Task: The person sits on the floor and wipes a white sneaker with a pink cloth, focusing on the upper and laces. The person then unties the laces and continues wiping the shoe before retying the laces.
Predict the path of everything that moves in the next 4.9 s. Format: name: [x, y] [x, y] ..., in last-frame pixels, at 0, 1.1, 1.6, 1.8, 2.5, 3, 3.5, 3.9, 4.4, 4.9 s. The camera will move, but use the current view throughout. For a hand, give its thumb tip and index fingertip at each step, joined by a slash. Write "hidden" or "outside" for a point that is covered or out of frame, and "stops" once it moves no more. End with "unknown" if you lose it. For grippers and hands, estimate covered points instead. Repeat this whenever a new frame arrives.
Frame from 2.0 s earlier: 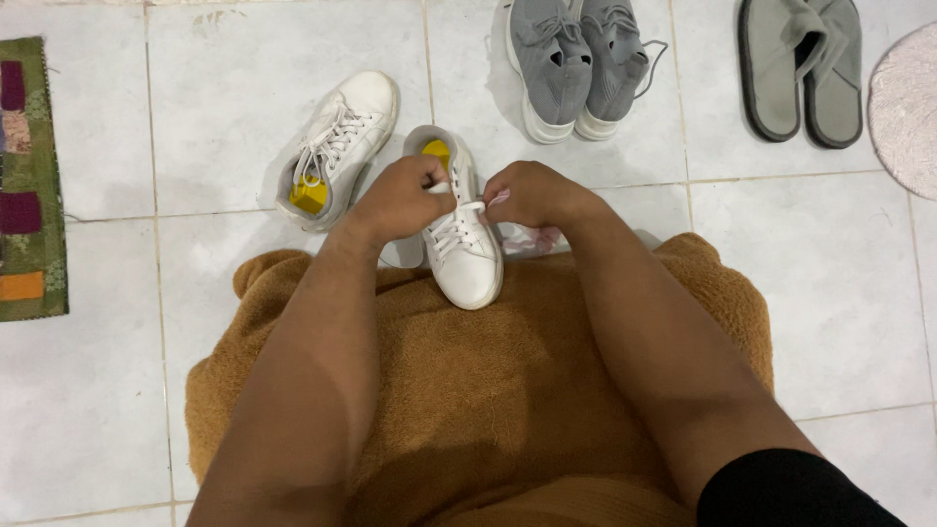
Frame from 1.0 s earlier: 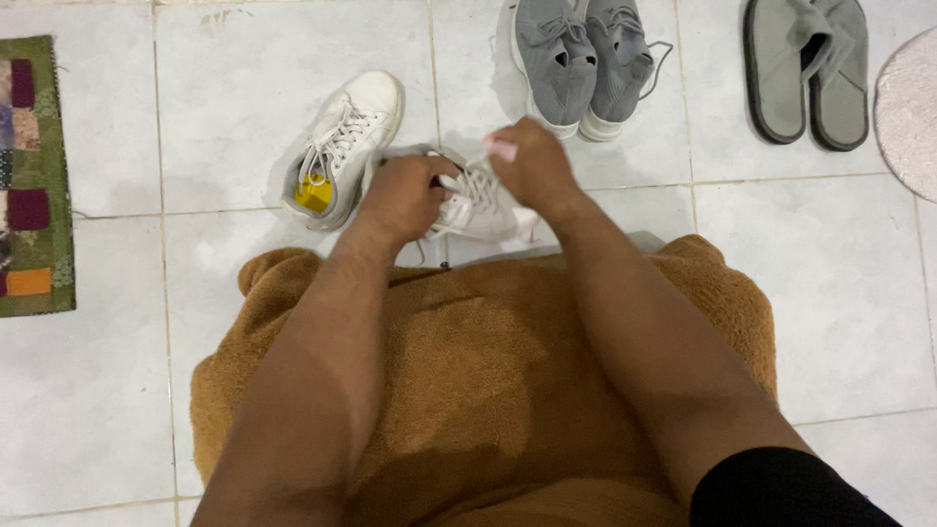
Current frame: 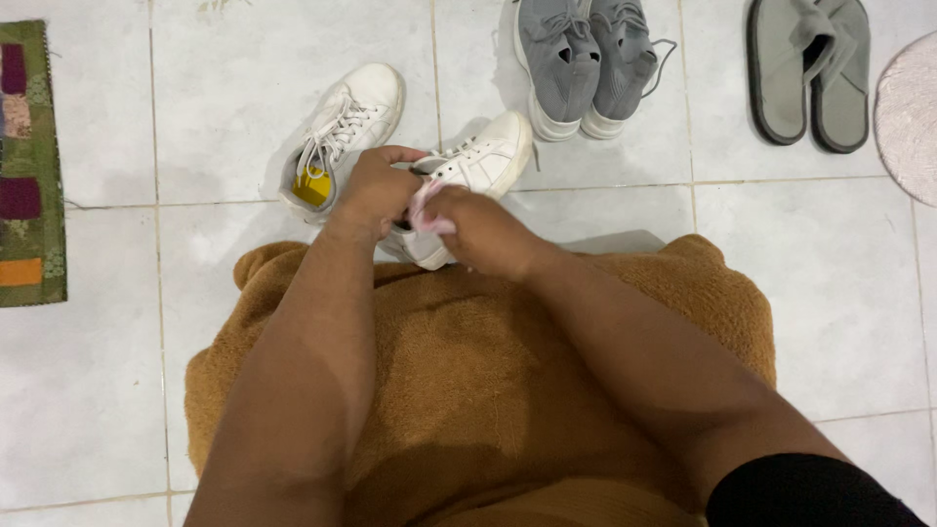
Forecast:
white sneaker with yellow insole: [463, 181] [460, 185] [461, 187] [464, 186] [456, 136] [445, 133] [433, 153] [454, 195] [439, 221] [443, 225]
pink and cream cloth: [429, 208] [451, 175] [537, 251] [515, 259] [501, 264] [532, 232] [648, 223] [596, 209] [475, 177] [464, 200]
left hand: [429, 185]/[430, 160] [428, 185]/[431, 162] [426, 181]/[436, 145] [430, 183]/[434, 154] [415, 142]/[429, 105] [407, 134]/[409, 111] [396, 140]/[399, 128] [441, 149]/[440, 165] [449, 193]/[434, 183] [440, 227]/[428, 192]
right hand: [443, 240]/[428, 226] [470, 218]/[441, 192] [476, 235]/[504, 211] [452, 234]/[461, 230] [445, 219]/[443, 222] [497, 191]/[498, 200] [599, 197]/[607, 195] [550, 172]/[570, 171] [485, 209]/[468, 195] [483, 222]/[470, 205]

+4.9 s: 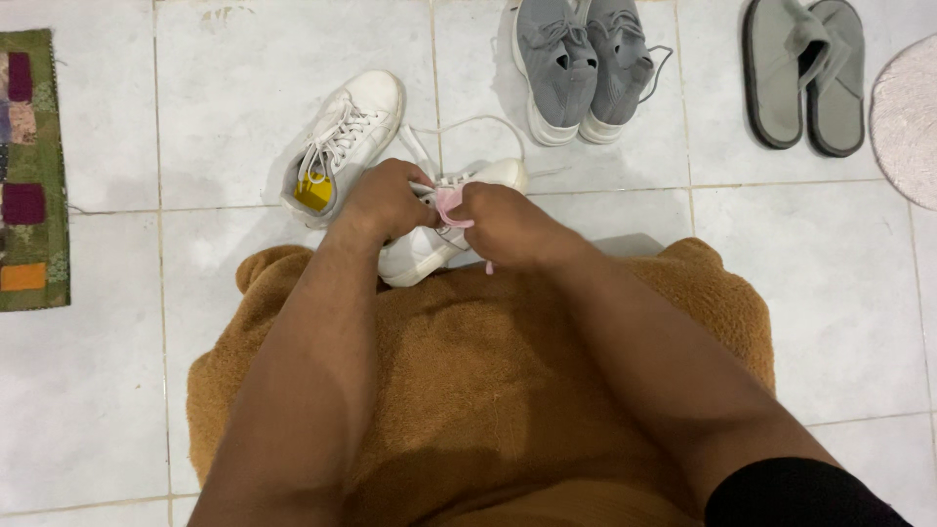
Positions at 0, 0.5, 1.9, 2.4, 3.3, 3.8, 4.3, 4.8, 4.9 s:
white sneaker with yellow insole: [439, 227] [445, 226] [454, 201] [450, 213] [453, 215] [449, 217] [453, 198] [437, 186] [443, 196]
pink and cream cloth: [452, 203] [522, 240] [572, 195] stops
left hand: [436, 229]/[424, 194] [435, 192]/[415, 210] [416, 230]/[417, 224] [445, 204]/[426, 215] [446, 212]/[445, 205] [446, 203]/[447, 209] [454, 200]/[445, 179] [480, 250]/[455, 229] [461, 212]/[447, 230]
right hand: [479, 223]/[466, 207] [518, 231]/[518, 239] [483, 189]/[486, 183] [464, 210]/[462, 210] [466, 197]/[459, 197] [463, 208]/[461, 213] [468, 205]/[470, 212] [459, 192]/[456, 199] [455, 203]/[455, 205]

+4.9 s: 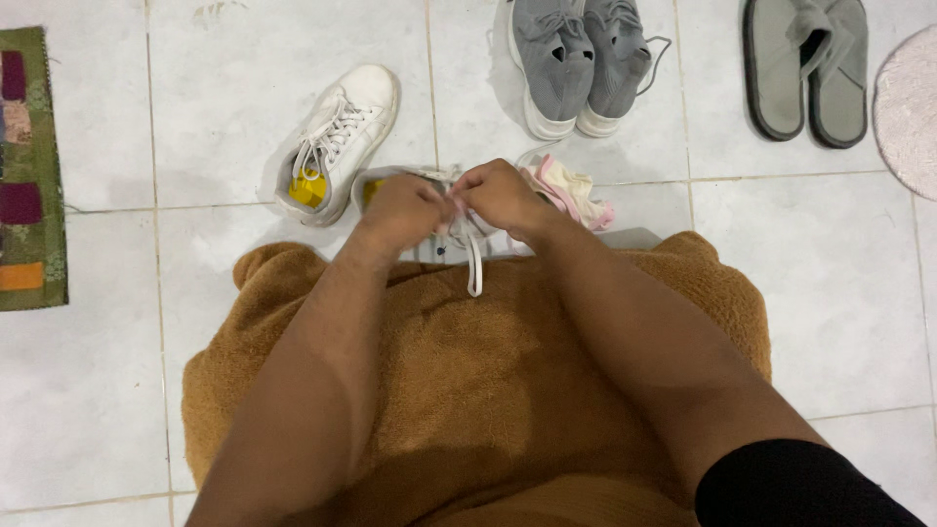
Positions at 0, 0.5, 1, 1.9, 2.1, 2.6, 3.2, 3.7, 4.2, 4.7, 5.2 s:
white sneaker with yellow insole: [442, 193] [442, 175] [441, 175] [455, 197] [453, 199] [463, 186] [479, 178] [491, 168] [461, 179] [475, 174] [458, 185]
left hand: [460, 209]/[446, 227] [440, 189]/[425, 162] [423, 203]/[425, 195] [433, 175]/[445, 173] [430, 171]/[448, 153] [442, 199]/[450, 184] [452, 215]/[447, 209] [409, 206]/[404, 148] [433, 169]/[405, 137] [436, 166]/[425, 151] [435, 176]/[411, 141]
right hand: [454, 201]/[454, 203] [466, 315]/[466, 313] [489, 188]/[480, 180] [450, 212]/[450, 215] [448, 205]/[449, 213] [456, 190]/[455, 199] [484, 183]/[490, 191] [492, 173]/[498, 172] [477, 206]/[474, 193] [517, 131]/[511, 138] [457, 219]/[442, 195]

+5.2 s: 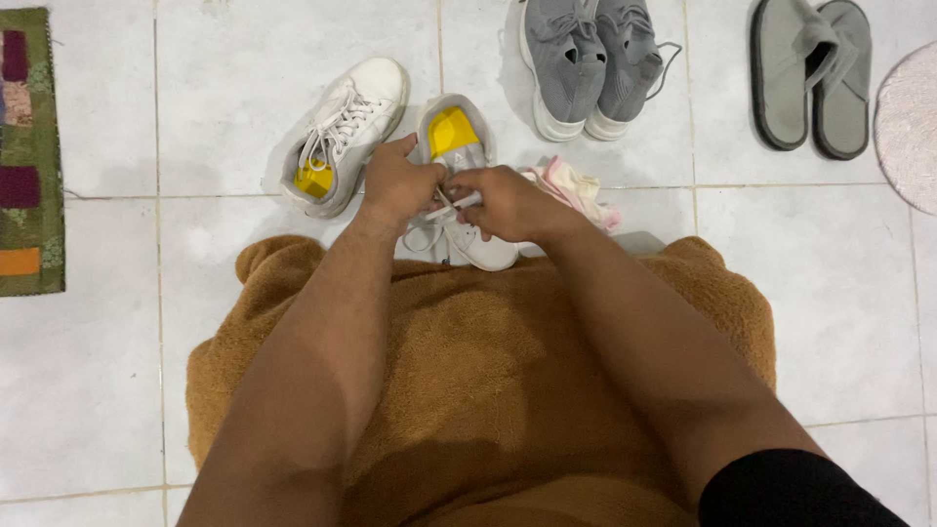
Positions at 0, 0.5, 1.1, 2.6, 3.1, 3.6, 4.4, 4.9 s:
left hand: [441, 173]/[417, 137] [429, 160]/[418, 135] [432, 156]/[417, 139] [430, 170]/[431, 167] [433, 176]/[433, 169] [434, 175]/[430, 171] [437, 172]/[392, 124] [471, 217]/[463, 207]
right hand: [462, 218]/[448, 192] [506, 150]/[500, 152] [464, 204]/[438, 170] [462, 211]/[457, 208] [462, 206]/[451, 198] [466, 192]/[455, 176] [514, 183]/[519, 188] [490, 210]/[481, 177]

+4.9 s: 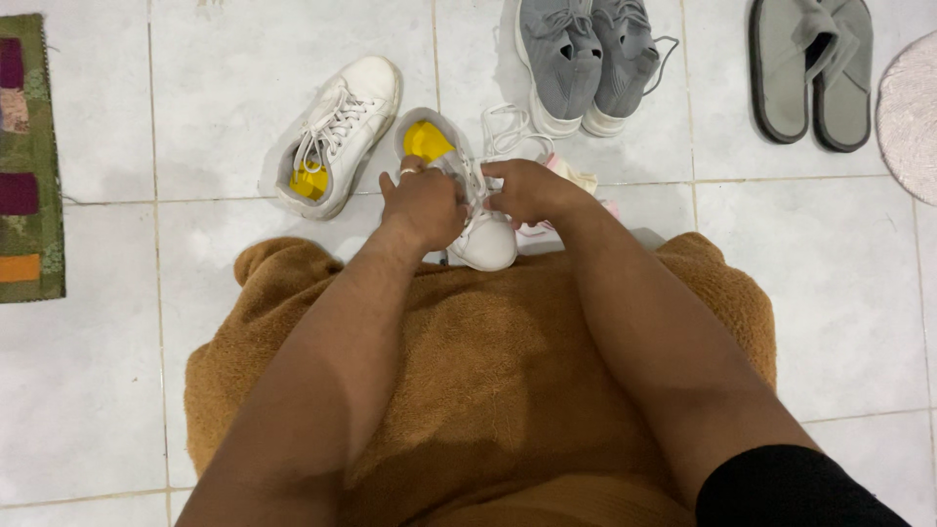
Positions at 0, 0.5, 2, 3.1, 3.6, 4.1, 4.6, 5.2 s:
white sneaker with yellow insole: [463, 190] [457, 185] [459, 169] [453, 165] stops
left hand: [468, 214]/[459, 204] [469, 206]/[467, 206] [472, 193]/[460, 174] [473, 188]/[468, 180] [384, 211]/[381, 210] [466, 192]/[464, 184] [462, 187]/[463, 182] [441, 174]/[440, 185]
right hand: [487, 207]/[477, 174] [478, 210]/[489, 202] [476, 193]/[493, 192] [479, 187]/[494, 189] [480, 186]/[495, 191] [478, 181]/[478, 161] [484, 163]/[492, 171] [481, 196]/[478, 184]

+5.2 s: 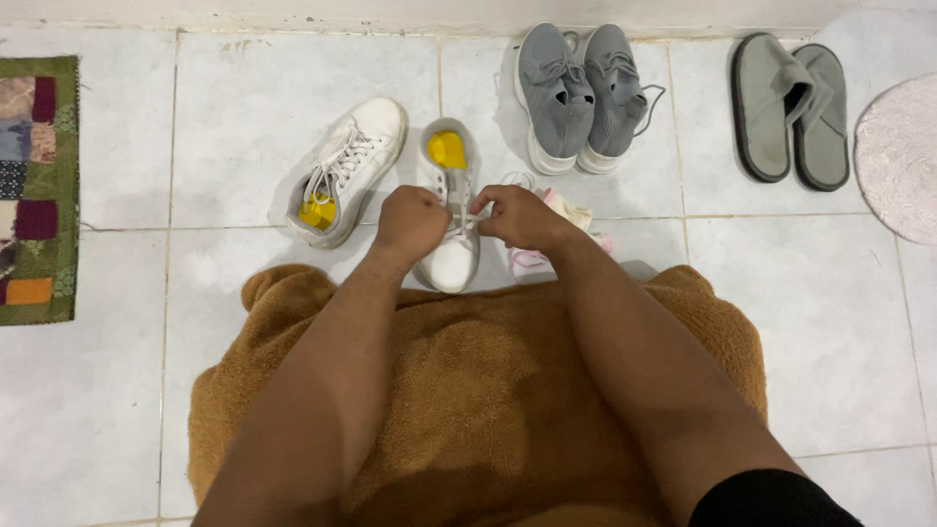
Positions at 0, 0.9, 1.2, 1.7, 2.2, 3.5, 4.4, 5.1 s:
left hand: [442, 213]/[441, 222] [394, 222]/[375, 195] [458, 237]/[463, 222] [461, 229]/[458, 228] [440, 243]/[426, 237] [469, 227]/[470, 222] [468, 226]/[466, 218] [409, 232]/[399, 232]
right hand: [480, 233]/[478, 221] [478, 214]/[494, 220] [489, 243]/[488, 232] [486, 203]/[495, 200] [478, 208]/[489, 209] stops

